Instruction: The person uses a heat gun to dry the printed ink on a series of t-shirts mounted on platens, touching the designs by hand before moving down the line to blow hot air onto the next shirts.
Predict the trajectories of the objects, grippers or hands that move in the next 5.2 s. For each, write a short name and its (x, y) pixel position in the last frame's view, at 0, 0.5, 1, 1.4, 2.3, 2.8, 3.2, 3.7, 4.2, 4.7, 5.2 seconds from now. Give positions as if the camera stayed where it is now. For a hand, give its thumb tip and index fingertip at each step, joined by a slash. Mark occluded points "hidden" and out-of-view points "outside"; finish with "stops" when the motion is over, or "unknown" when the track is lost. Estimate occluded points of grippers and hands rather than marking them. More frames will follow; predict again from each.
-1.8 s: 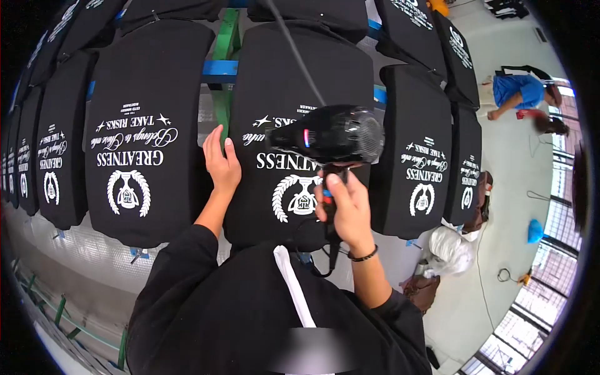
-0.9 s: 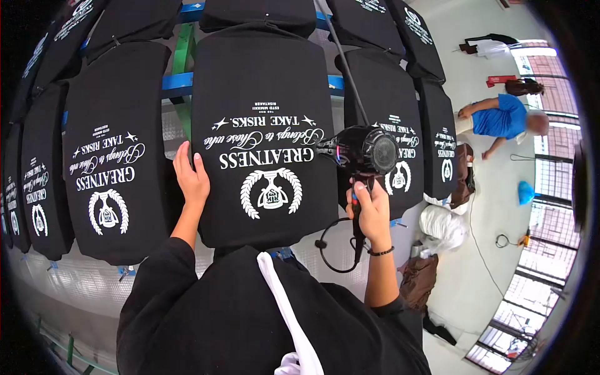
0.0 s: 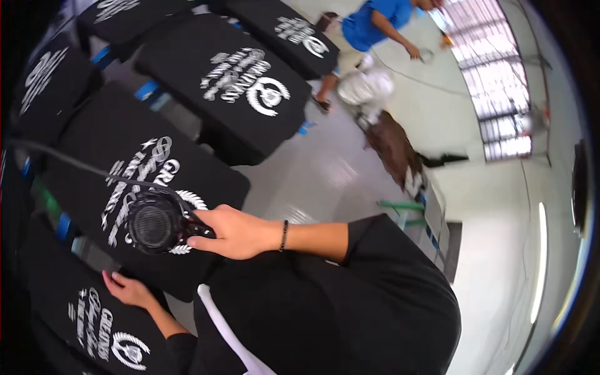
black hair dryer: (157, 222) (201, 215) (224, 170) (173, 212) (192, 173) (99, 176) (79, 109) (203, 145) (351, 71) (298, 16) (271, 18)
left hand: (112, 273)/(103, 271) (114, 265)/(105, 262) (121, 266)/(112, 263) (113, 265)/(103, 263) (120, 255)/(109, 255) (117, 259)/(106, 263) (119, 264)/(110, 269) (120, 263)/(111, 266) (235, 156)/(222, 149) (202, 108)/(188, 110) (189, 95)/(178, 101)
right hand: (193, 243)/(207, 232) (224, 235)/(235, 240) (243, 201)/(242, 204) (201, 233)/(212, 233) (215, 202)/(221, 209) (125, 196)/(134, 207) (98, 138)/(110, 142) (232, 172)/(241, 175) (360, 94)/(358, 100) (306, 30)/(305, 37) (283, 31)/(278, 38)

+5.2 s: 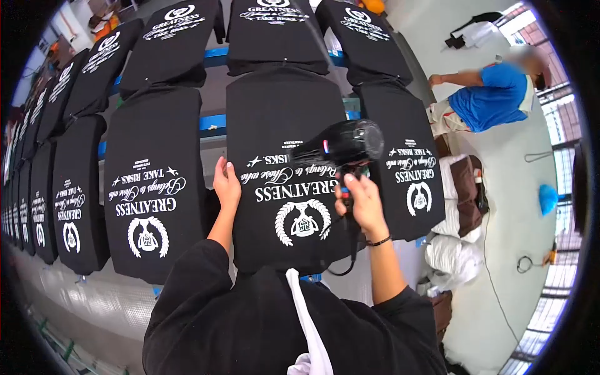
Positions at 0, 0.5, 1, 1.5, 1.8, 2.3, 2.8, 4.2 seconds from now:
black hair dryer: (349, 145) (372, 152) (328, 145) (321, 115) (341, 126) (315, 156) (380, 156) (312, 201)
left hand: (229, 163)/(222, 157) (221, 176)/(213, 168) (237, 220)/(227, 210) (237, 224)/(229, 214) (239, 222)/(231, 213) (240, 222)/(233, 213) (240, 223)/(232, 213) (242, 245)/(224, 236)
right hand: (348, 175)/(338, 179) (367, 181)/(366, 186) (334, 175)/(326, 181) (323, 145)/(317, 152) (338, 156)/(337, 164) (318, 188)/(319, 195) (375, 183)/(372, 190) (321, 234)/(323, 241)

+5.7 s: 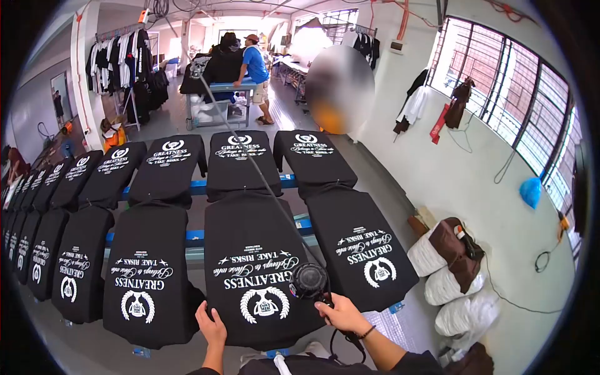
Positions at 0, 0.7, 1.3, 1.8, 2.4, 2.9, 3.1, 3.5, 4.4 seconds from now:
black hair dryer: (309, 281) (252, 287) (311, 284) (271, 274) (290, 283) (265, 255) (245, 241) (286, 221) (444, 223)
left hand: (212, 311)/(204, 303) (196, 329)/(186, 324) (209, 319)/(199, 313) (202, 327)/(193, 321) (200, 321)/(191, 315) (210, 313)/(200, 308) (208, 314)/(199, 308) (208, 313)/(199, 308) (273, 303)/(260, 298)
right hand: (317, 304)/(322, 309) (265, 306)/(269, 312) (320, 306)/(320, 308) (280, 295)/(281, 300) (299, 303)/(299, 306) (273, 274)/(272, 281) (252, 259)/(250, 268) (290, 239)/(288, 247) (446, 238)/(444, 244)

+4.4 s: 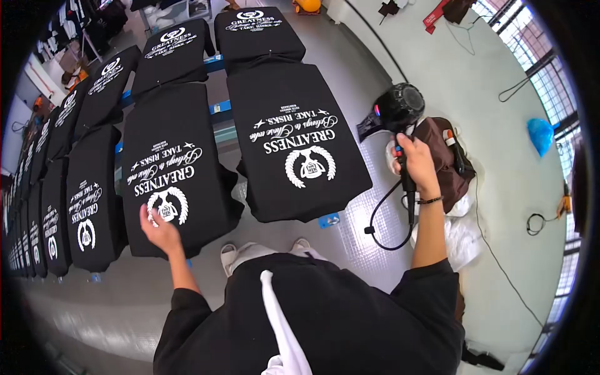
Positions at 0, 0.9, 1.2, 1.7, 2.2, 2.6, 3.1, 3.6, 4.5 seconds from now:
black hair dryer: (397, 109) (347, 125) (340, 133) (379, 152) (382, 136) (348, 122) (331, 144) (379, 120) (309, 98)
left hand: (152, 210)/(143, 205) (257, 174)/(249, 167) (251, 177)/(243, 171) (269, 191)/(262, 183) (286, 203)/(278, 195) (265, 199)/(258, 191) (248, 194)/(243, 186) (262, 181)/(257, 171) (251, 192)/(242, 184)
right hand: (400, 134)/(396, 145) (354, 148)/(352, 157) (352, 154)/(349, 162) (391, 175)/(393, 185) (391, 158)/(390, 166) (359, 143)/(358, 151) (348, 161)/(351, 172) (388, 139)/(392, 155) (326, 116)/(327, 125)

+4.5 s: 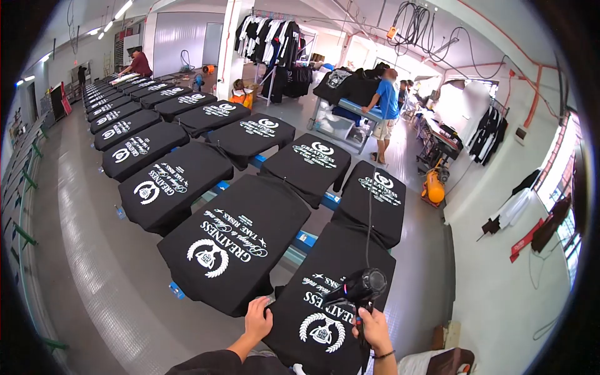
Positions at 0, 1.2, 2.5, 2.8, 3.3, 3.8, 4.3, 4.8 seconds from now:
black hair dryer: (362, 288) (390, 274) (389, 270) (367, 260) (358, 280) (411, 308) (389, 276) (404, 300)
left hand: (268, 311)/(268, 301) (280, 312)/(280, 303) stops
right hand: (361, 309)/(357, 315) (386, 292)/(380, 298) (384, 287)/(379, 296) (368, 277)/(360, 283) (360, 300)/(354, 306) (406, 324)/(401, 329) (386, 295)/(380, 300) (403, 320)/(394, 323)

